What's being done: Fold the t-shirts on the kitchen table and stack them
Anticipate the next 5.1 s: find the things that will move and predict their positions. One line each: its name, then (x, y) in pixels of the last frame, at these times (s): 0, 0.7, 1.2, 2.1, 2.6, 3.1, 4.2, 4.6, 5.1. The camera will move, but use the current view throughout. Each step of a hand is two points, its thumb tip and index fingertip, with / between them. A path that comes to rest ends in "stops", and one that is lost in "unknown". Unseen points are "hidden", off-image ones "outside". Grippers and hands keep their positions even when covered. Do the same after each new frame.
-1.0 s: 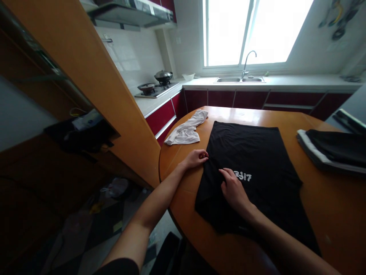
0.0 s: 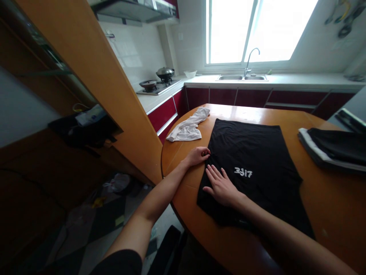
left hand: (209, 156)/(210, 154) (202, 160)/(206, 160) (201, 197)/(200, 192) (201, 186)/(207, 181) (212, 177)/(216, 167) (214, 172)/(217, 161) (217, 168)/(215, 156) (207, 155)/(207, 148) (221, 165)/(220, 154)
right hand: (203, 186)/(205, 169) (207, 223)/(204, 201) (252, 233)/(241, 225) (344, 238)/(326, 216) (322, 221)/(314, 200) (309, 210)/(305, 188) (280, 184)/(282, 171) (296, 177)/(297, 166) (275, 180)/(276, 167)

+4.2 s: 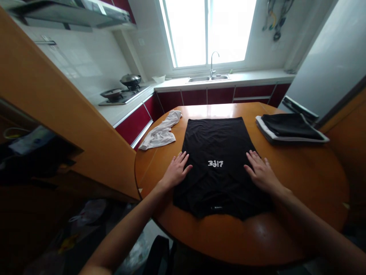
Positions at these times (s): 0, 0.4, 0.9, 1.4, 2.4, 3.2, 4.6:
black printed t-shirt: (217, 163) (217, 163) (217, 163) (217, 163) (217, 163) (217, 163) (219, 173)
left hand: (191, 168)/(189, 157) (181, 157)/(181, 150) (196, 164)/(195, 154) (198, 168)/(195, 154) (206, 178)/(212, 166) (179, 210)/(187, 200) (171, 216)/(176, 222)
right hand: (245, 168)/(245, 156) (255, 158)/(255, 149) (241, 165)/(241, 154) (242, 165)/(243, 155) (230, 171)/(232, 157) (266, 216)/(256, 202) (283, 228)/(273, 228)

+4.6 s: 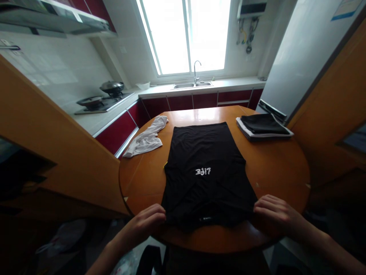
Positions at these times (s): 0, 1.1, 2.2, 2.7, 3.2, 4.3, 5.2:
black printed t-shirt: (204, 171) (203, 153) (203, 148) (203, 148) (203, 147) (203, 153) (204, 165)
left hand: (160, 219)/(164, 224) (176, 159)/(175, 159) (177, 147)/(176, 146) (176, 145)/(174, 143) (167, 171)/(166, 171) (164, 179)/(163, 184) (181, 158)/(181, 160)
right hand: (261, 212)/(254, 214) (230, 154)/(234, 157) (229, 143)/(231, 143) (229, 142)/(230, 142) (242, 165)/(243, 169) (247, 173)/(247, 177) (228, 153)/(229, 156)

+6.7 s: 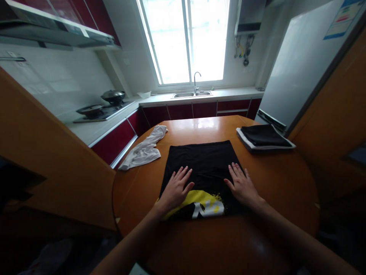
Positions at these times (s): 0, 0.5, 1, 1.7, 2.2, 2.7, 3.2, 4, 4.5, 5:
left hand: (193, 185)/(192, 171) (183, 191)/(182, 177) (178, 207)/(180, 189) (164, 173)/(164, 163) (179, 185)/(180, 174) (154, 205)/(153, 209) (157, 214)/(156, 215) (173, 175)/(172, 177) (172, 173)/(172, 175) (191, 194)/(191, 180)
right hand: (225, 179)/(228, 166) (234, 184)/(233, 170) (237, 195)/(234, 178) (240, 173)/(237, 163) (236, 178)/(231, 169) (255, 195)/(258, 202) (256, 199)/(259, 205) (239, 168)/(239, 170) (238, 169)/(239, 170) (220, 198)/(218, 181)

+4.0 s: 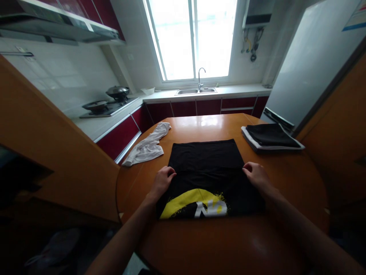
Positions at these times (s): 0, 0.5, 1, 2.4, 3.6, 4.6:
black printed t-shirt: (209, 179) (208, 177) (208, 177) (207, 186) stops
left hand: (176, 173)/(175, 174) (174, 171)/(175, 173) (193, 192)/(193, 178) (153, 225)/(162, 225) (178, 175)/(178, 173) (195, 194)/(198, 181)
right hand: (243, 168)/(243, 170) (242, 169)/(242, 170) (222, 198)/(221, 180) (259, 220)/(254, 220) (239, 172)/(238, 174) (272, 187)/(264, 179)

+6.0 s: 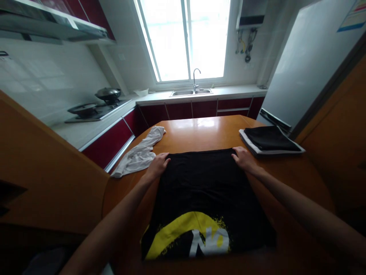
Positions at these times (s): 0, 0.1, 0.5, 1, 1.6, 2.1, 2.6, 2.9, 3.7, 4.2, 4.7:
black printed t-shirt: (206, 200) (206, 201) (206, 201) (206, 199) (208, 218) (209, 217) (211, 221) stops
left hand: (170, 160)/(171, 154) (170, 156)/(170, 152) (171, 156)/(169, 155) (157, 156)/(156, 155) (140, 244)/(144, 244) (142, 254)/(151, 250) (165, 232)/(174, 219) (208, 207)/(206, 188) (203, 202)/(196, 182) (194, 197)/(190, 183) (191, 203)/(183, 185)
right hand: (233, 156)/(232, 150) (232, 151)/(232, 146) (230, 151)/(232, 149) (249, 151)/(249, 148) (285, 235)/(280, 229) (284, 238)/(280, 240) (261, 217)/(249, 204) (208, 201)/(206, 184) (226, 195)/(228, 179) stops

